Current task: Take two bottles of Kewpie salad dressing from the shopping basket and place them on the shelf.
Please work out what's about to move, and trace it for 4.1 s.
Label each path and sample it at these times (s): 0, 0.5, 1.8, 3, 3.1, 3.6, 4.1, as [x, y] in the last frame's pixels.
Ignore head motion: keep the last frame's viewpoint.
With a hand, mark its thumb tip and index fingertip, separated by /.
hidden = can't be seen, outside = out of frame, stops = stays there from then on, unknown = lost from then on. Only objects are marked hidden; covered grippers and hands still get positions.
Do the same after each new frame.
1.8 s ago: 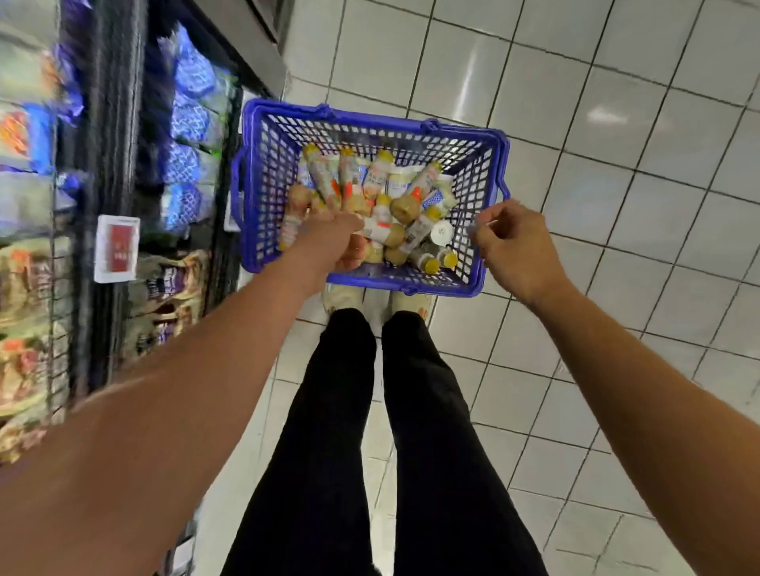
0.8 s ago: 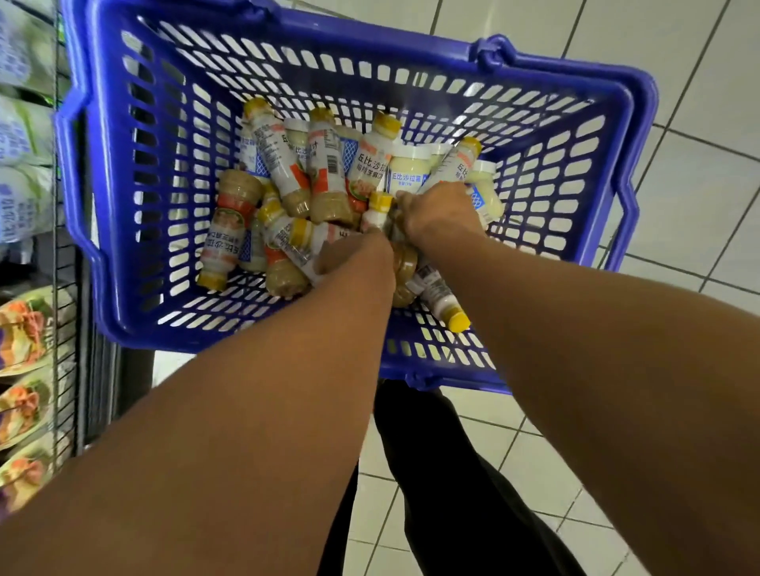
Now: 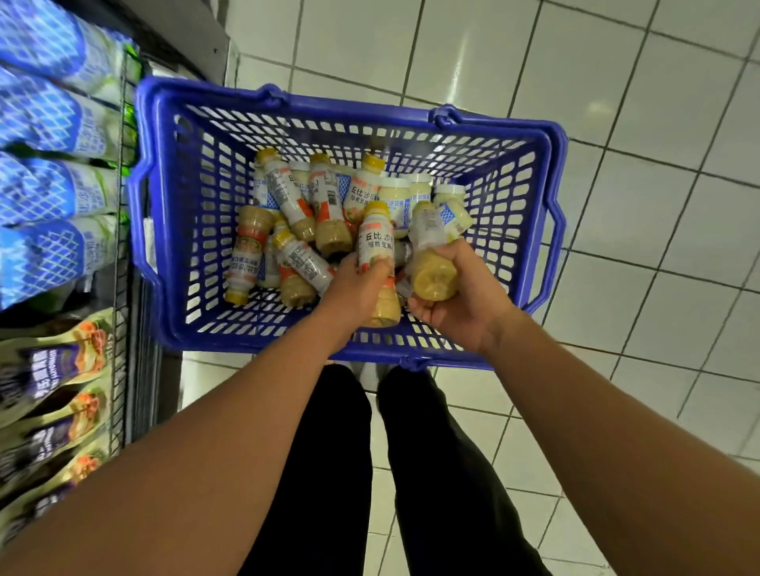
left hand: [387, 257]/[378, 257] [471, 347]/[491, 311] unknown

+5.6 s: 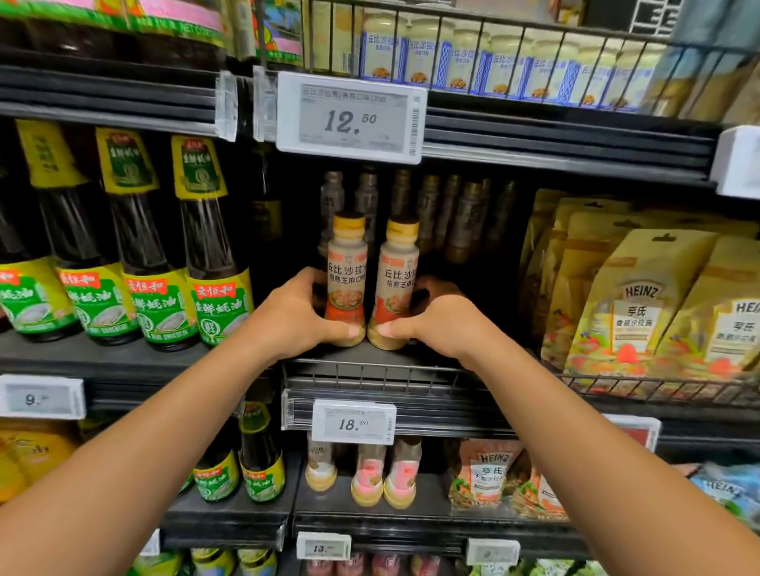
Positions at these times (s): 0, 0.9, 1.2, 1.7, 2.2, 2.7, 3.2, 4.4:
yellow-capped Kewpie dressing bottle: [347, 279] [331, 240] [335, 236] [336, 235] [333, 234] [336, 239] hidden hidden
yellow-capped Kewpie dressing bottle: [394, 283] [369, 245] [371, 241] [371, 240] [369, 239] [371, 240] hidden hidden
left hand: [362, 332]/[336, 282] [344, 285]/[333, 268] [349, 278]/[332, 257] [341, 276]/[331, 266] [353, 288]/[334, 271] [434, 303]/[439, 295] outside outside
right hand: [373, 327]/[395, 288] [354, 284]/[364, 260] [355, 284]/[370, 268] [359, 285]/[368, 271] [371, 288]/[378, 278] [453, 318]/[453, 317] outside outside

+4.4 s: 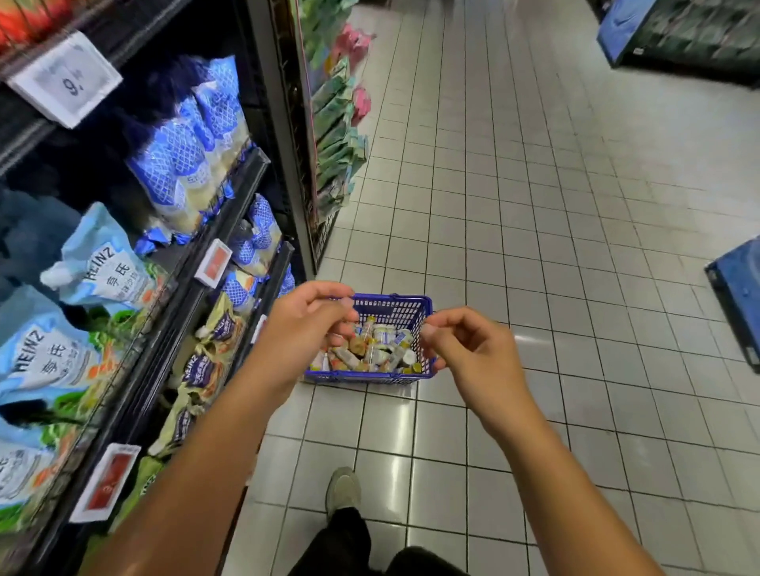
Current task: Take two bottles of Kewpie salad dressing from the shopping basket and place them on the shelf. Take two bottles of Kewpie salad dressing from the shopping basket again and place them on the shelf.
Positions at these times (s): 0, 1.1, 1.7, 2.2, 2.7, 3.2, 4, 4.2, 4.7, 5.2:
yellow-capped Kewpie dressing bottle: hidden hidden [353, 317] [350, 331] [354, 336] [358, 328] [381, 232] [373, 202] [360, 179] [301, 237]
yellow-capped Kewpie dressing bottle: hidden hidden [367, 330] [367, 350] [366, 349] [383, 327] [414, 225] [415, 192] [399, 152] [329, 203]
left hand: [343, 302]/[351, 293] [361, 249]/[364, 250] [349, 333]/[350, 333] [360, 333]/[346, 338] [364, 335]/[351, 341] [359, 335]/[363, 332] [391, 238]/[388, 234] [384, 208]/[386, 205] [379, 174]/[372, 169] [316, 228]/[304, 212]
right hand: [427, 329]/[424, 328] [421, 268]/[417, 268] [386, 325]/[384, 327] [360, 354]/[372, 358] [361, 353]/[371, 351] [382, 331]/[384, 325] [412, 232]/[404, 232] [415, 201]/[404, 204] [402, 159]/[386, 163] [335, 207]/[315, 212]

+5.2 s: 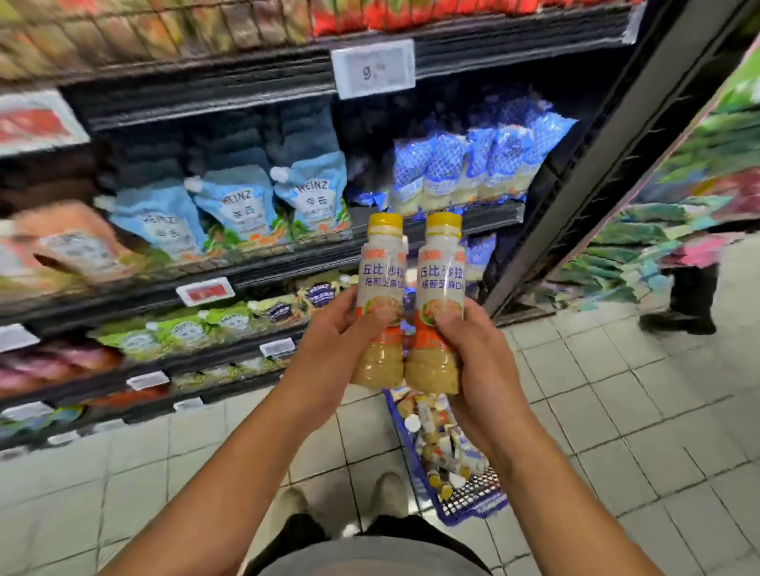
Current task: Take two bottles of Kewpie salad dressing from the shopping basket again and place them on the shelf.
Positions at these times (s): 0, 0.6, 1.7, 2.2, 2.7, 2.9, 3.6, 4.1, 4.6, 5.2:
yellow-capped Kewpie dressing bottle: [381, 300] outside outside outside outside outside outside outside outside outside
yellow-capped Kewpie dressing bottle: [437, 303] outside outside outside outside outside outside outside outside outside
left hand: [391, 308]/[401, 287] outside outside outside outside outside outside outside outside outside
right hand: [432, 312]/[420, 296] outside outside outside outside outside outside outside outside outside

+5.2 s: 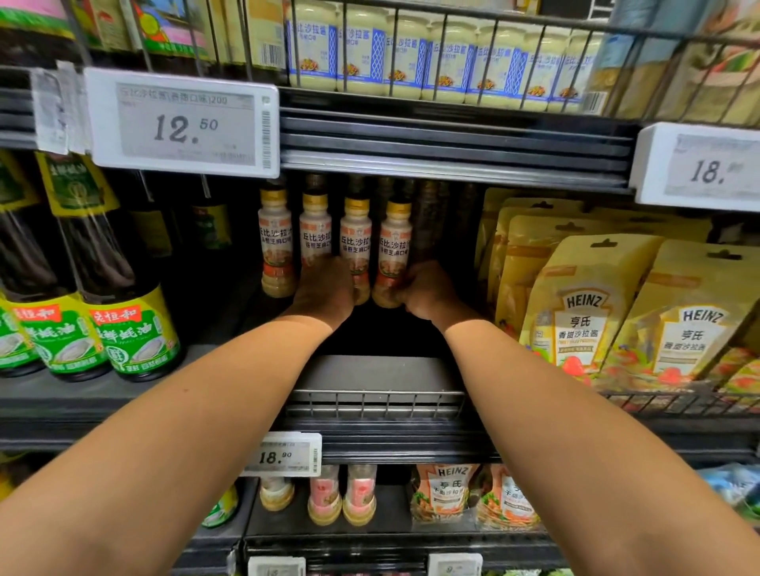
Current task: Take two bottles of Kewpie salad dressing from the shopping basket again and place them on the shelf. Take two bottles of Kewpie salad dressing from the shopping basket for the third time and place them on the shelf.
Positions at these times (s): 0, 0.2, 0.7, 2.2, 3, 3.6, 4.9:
left hand: [347, 278]/[342, 271] [345, 278]/[342, 271] [365, 283]/[352, 291] outside outside outside outside
right hand: [377, 296]/[386, 284] [378, 294]/[387, 281] [382, 293]/[388, 272] outside unknown

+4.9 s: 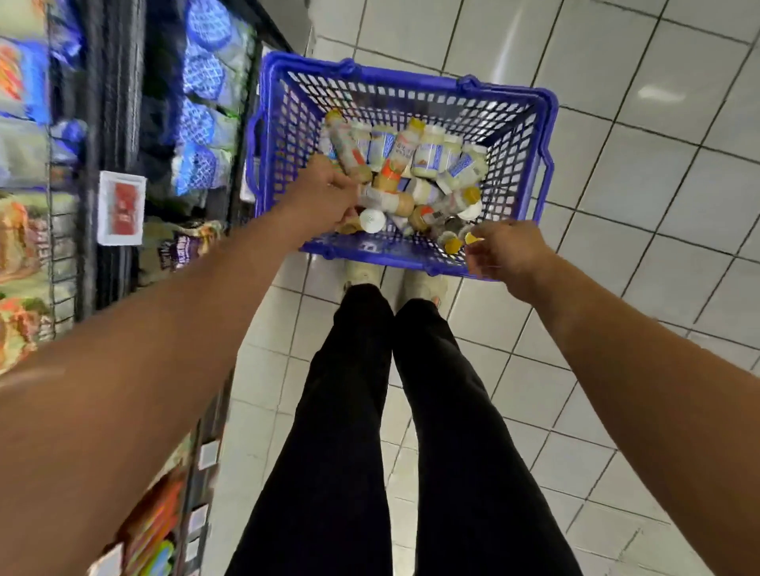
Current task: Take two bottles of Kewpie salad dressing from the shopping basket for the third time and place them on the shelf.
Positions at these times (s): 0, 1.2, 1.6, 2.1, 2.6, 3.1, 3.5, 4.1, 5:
yellow-capped Kewpie dressing bottle: [384, 200] [378, 194] [384, 164] [382, 92] hidden hidden hidden hidden hidden
yellow-capped Kewpie dressing bottle: [444, 209] [441, 193] [448, 154] [490, 67] hidden hidden hidden hidden hidden
left hand: [353, 188]/[352, 192] [377, 206]/[370, 182] [385, 142]/[390, 129] [412, 34]/[426, 75] unknown
right hand: [470, 232]/[470, 234] [432, 199]/[447, 185] [451, 137]/[440, 135] outside/[438, 39] unknown

